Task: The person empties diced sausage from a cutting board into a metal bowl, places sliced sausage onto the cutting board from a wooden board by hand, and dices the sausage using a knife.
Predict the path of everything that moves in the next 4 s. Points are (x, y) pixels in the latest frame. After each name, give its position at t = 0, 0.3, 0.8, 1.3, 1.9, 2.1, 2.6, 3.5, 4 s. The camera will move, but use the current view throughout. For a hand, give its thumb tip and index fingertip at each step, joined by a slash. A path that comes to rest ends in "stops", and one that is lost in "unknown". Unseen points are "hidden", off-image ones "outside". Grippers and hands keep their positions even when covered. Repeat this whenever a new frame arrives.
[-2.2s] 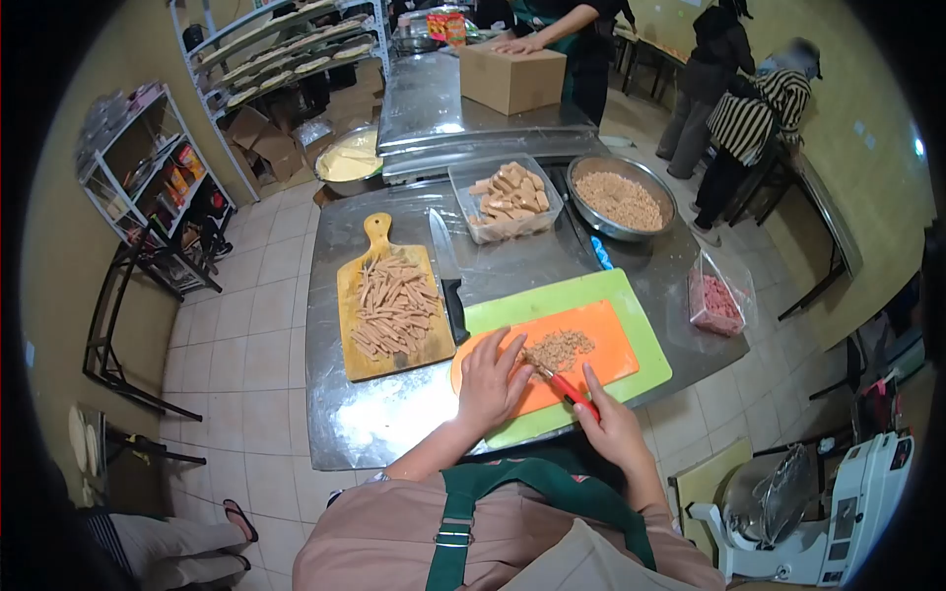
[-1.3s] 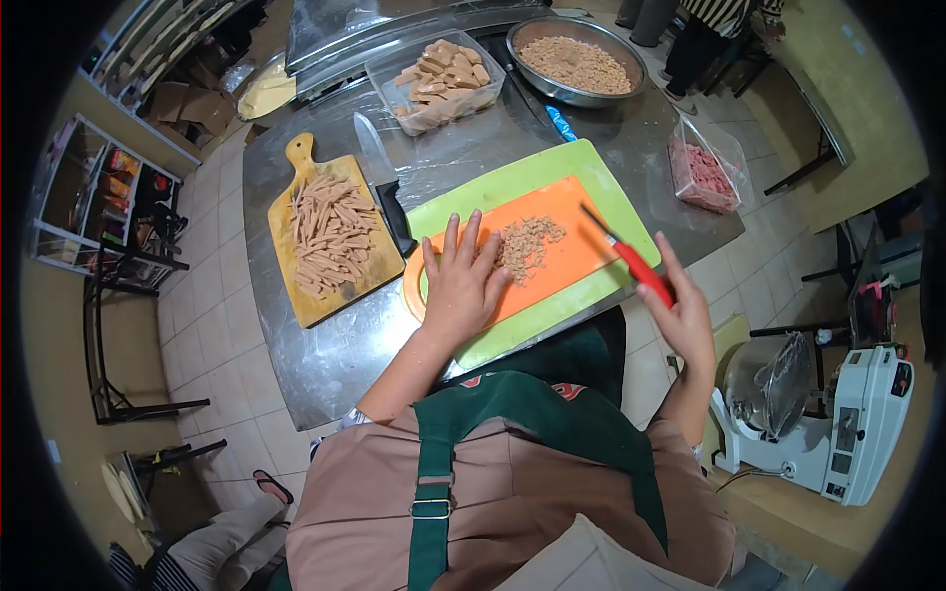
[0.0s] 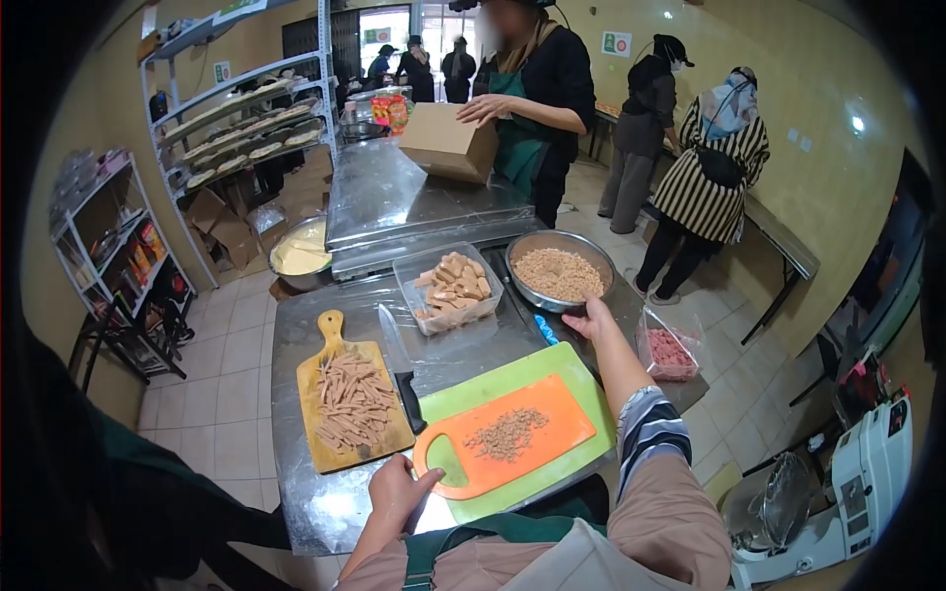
orange cutting board: (507, 436) (507, 435) (506, 436) (516, 435) (385, 434) (353, 429) (357, 404) (387, 398) (401, 399)
metal bowl of diced sausage: (560, 270) (562, 269) (573, 265) (603, 292) (556, 355) (530, 383) (507, 428) stops
small clear plastic cup: hidden hidden hidden hidden (543, 351) (516, 380) (494, 432) (506, 425) (551, 389)
small pile of diced sausage: (507, 434) (508, 433) (509, 434) (519, 435) (392, 433) (361, 425) (363, 397) (403, 392) (416, 394)
left hand: (438, 476)/(408, 474) (431, 473)/(410, 473) (424, 465)/(421, 462) (450, 478)/(446, 451) (318, 508)/(307, 480) (289, 509)/(277, 482) (283, 487)/(273, 465) (301, 477)/(292, 451) (312, 474)/(303, 444)
right hand: (581, 288)/(579, 295) (577, 298)/(573, 296) (595, 304)/(587, 298) (645, 340)/(628, 329) (611, 389)/(594, 387) (590, 411)/(576, 411) (577, 429)/(599, 435) (511, 412)/(496, 404) (561, 380)/(551, 365)

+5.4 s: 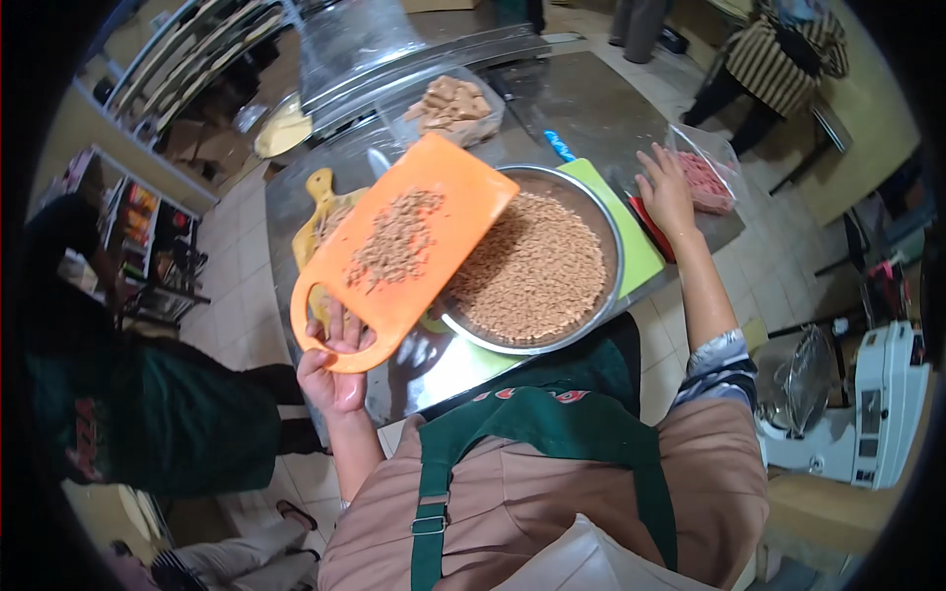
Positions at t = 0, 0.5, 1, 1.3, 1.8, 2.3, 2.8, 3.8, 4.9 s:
orange cutting board: (402, 248) (426, 247) (428, 235) (445, 230) (415, 233) (418, 224) (400, 217) (330, 252) (502, 281)
metal bowl of diced sausage: (528, 260) (528, 260) (528, 260) (528, 260) (528, 260) (528, 260) (528, 260) (573, 106) (591, 101)
small pile of diced sausage: (396, 238) (436, 238) (438, 235) (432, 244) (460, 206) hidden hidden hidden hidden
left hand: (325, 359)/(311, 330) (364, 339)/(349, 307) (369, 328)/(354, 296) (384, 326)/(369, 294) (362, 335)/(341, 303) (362, 338)/(342, 310) (345, 341)/(326, 320) (288, 369)/(268, 347) (424, 341)/(410, 316)
right hand: (640, 177)/(641, 155) (458, 204)/(435, 173) (513, 237)/(506, 227) (415, 251)/(384, 225) (520, 236)/(498, 222) (536, 231)/(498, 219) (544, 229)/(524, 213) (628, 142)/(618, 143) (608, 260)/(611, 233)

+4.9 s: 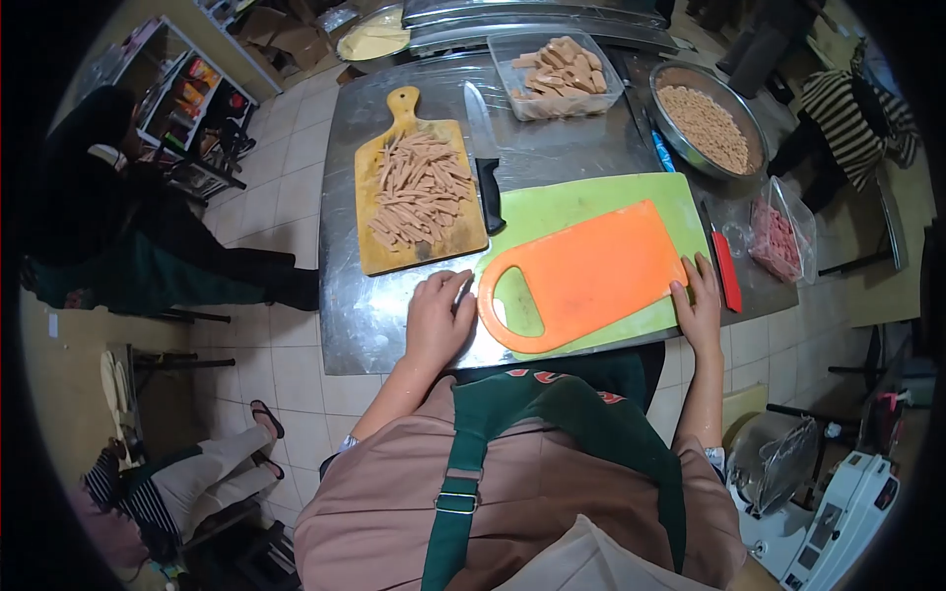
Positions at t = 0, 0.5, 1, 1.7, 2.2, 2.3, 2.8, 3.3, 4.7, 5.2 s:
orange cutting board: (584, 275) (584, 275) (584, 275) (565, 274) (560, 268) stops
red-handled knife: (720, 253) (720, 253) (720, 253) (717, 242) (724, 239) (728, 240) (730, 245) (726, 243) (698, 257) (648, 272)
handful of sausage strips: hidden hidden hidden hidden hidden hidden hidden hidden (465, 149) (585, 249)
left hand: (473, 301)/(466, 271) (414, 269)/(425, 240) (401, 260)/(411, 233) (512, 315)/(513, 276) (506, 302)/(512, 268) (440, 229)/(420, 199) (437, 175)/(436, 152) (405, 231)/(408, 181) (460, 166)/(467, 158) (578, 267)/(578, 240)
right hand: (675, 284)/(686, 259) (657, 285)/(677, 255) (647, 285)/(671, 257) (715, 263)/(727, 240) (721, 270)/(730, 242) (723, 268)/(734, 243) (723, 275)/(734, 251) (719, 272)/(729, 249) (693, 288)/(705, 262) (656, 306)/(655, 281)

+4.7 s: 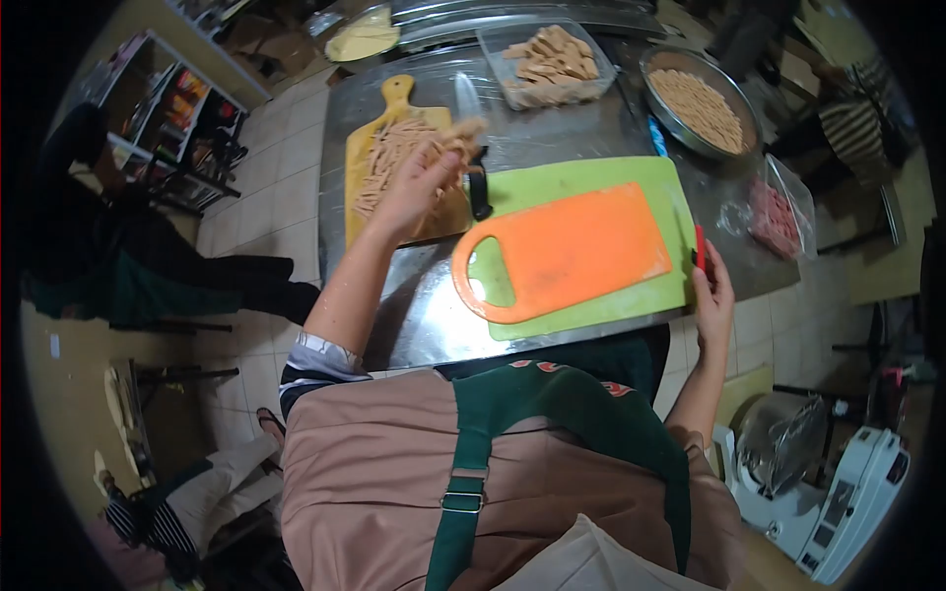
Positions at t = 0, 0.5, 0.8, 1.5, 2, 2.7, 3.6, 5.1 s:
red-handled knife: (699, 236) (651, 253) (642, 261) (651, 258) (653, 254) (656, 249) (661, 251) (638, 257)
handful of sausage strips: (460, 139) (585, 234) (581, 236) (574, 236) (577, 242) (569, 241) (569, 241) (599, 228)
left hand: (456, 155)/(462, 147) (579, 251)/(578, 224) (585, 260)/(580, 215) (578, 273)/(580, 203) (573, 240)/(572, 223) (433, 169)/(441, 163) (530, 253)/(536, 228) (605, 237)/(604, 223)
right hand: (696, 268)/(706, 240) (660, 287)/(657, 262) (652, 294)/(649, 272) (660, 293)/(658, 270) (662, 291)/(662, 269) (666, 283)/(665, 257) (669, 290)/(669, 266) (645, 298)/(651, 266)

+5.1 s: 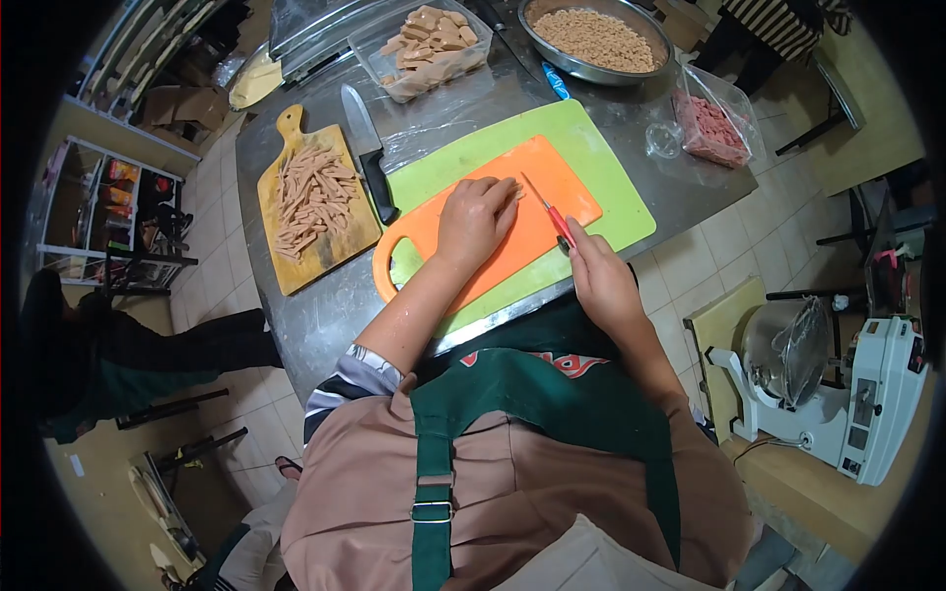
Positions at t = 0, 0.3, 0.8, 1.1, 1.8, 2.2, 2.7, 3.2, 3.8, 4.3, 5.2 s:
red-handled knife: (551, 213) (544, 216) (555, 234) (536, 212) (537, 220) (534, 212) (554, 239) (544, 239) (537, 234) (520, 211) (541, 242)
left hand: (515, 202)/(511, 187) (516, 203)/(512, 192) (514, 201)/(511, 195) (513, 208)/(507, 199) (510, 208)/(508, 198) (509, 209)/(500, 209) (508, 211)/(501, 210) (506, 211)/(501, 208) (506, 210)/(499, 208) (505, 215)/(499, 207) (501, 216)/(490, 209)
right hand: (574, 253)/(572, 218) (565, 256)/(562, 219) (581, 280)/(570, 237) (560, 259)/(547, 212) (565, 274)/(548, 229) (558, 260)/(546, 212) (579, 286)/(567, 241) (571, 292)/(556, 246) (562, 289)/(547, 241) (549, 260)/(530, 213) (570, 293)/(553, 247)

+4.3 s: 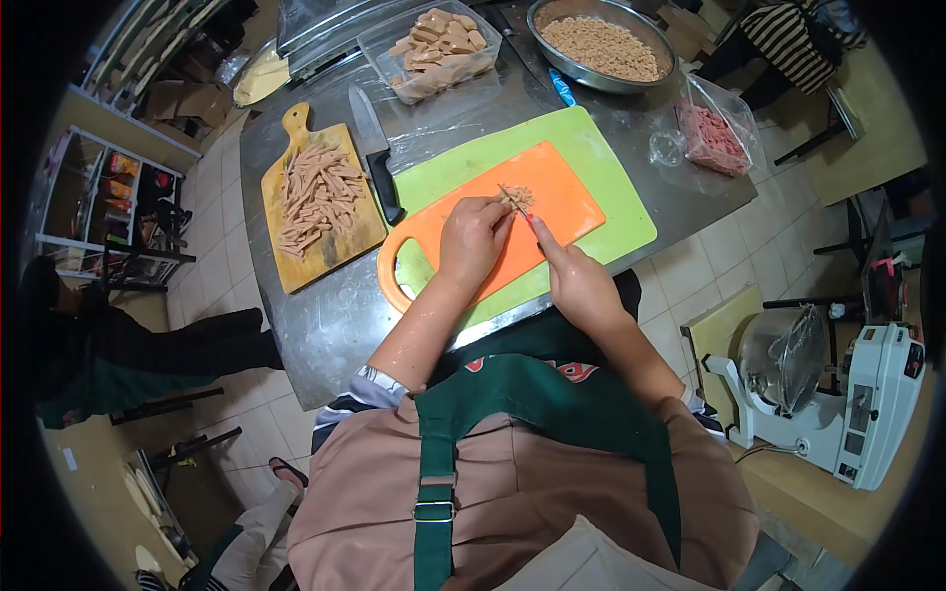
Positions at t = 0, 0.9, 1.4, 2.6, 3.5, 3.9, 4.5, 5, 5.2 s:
red-handled knife: (526, 214) (547, 245) (521, 215) (545, 250) (540, 249) (525, 233) (534, 255) (521, 234) (513, 229)
left hand: (511, 218)/(506, 210) (507, 219)/(497, 212) (505, 222)/(497, 216) (502, 224)/(497, 220) (499, 226)/(493, 223) stops
right hand: (553, 264)/(536, 216) (574, 296)/(558, 250) (548, 264)/(532, 215) (572, 296)/(558, 253) (568, 293)/(554, 252) (553, 278)/(539, 233) (565, 308)/(548, 263) (551, 287)/(533, 237) (544, 279)/(524, 231)

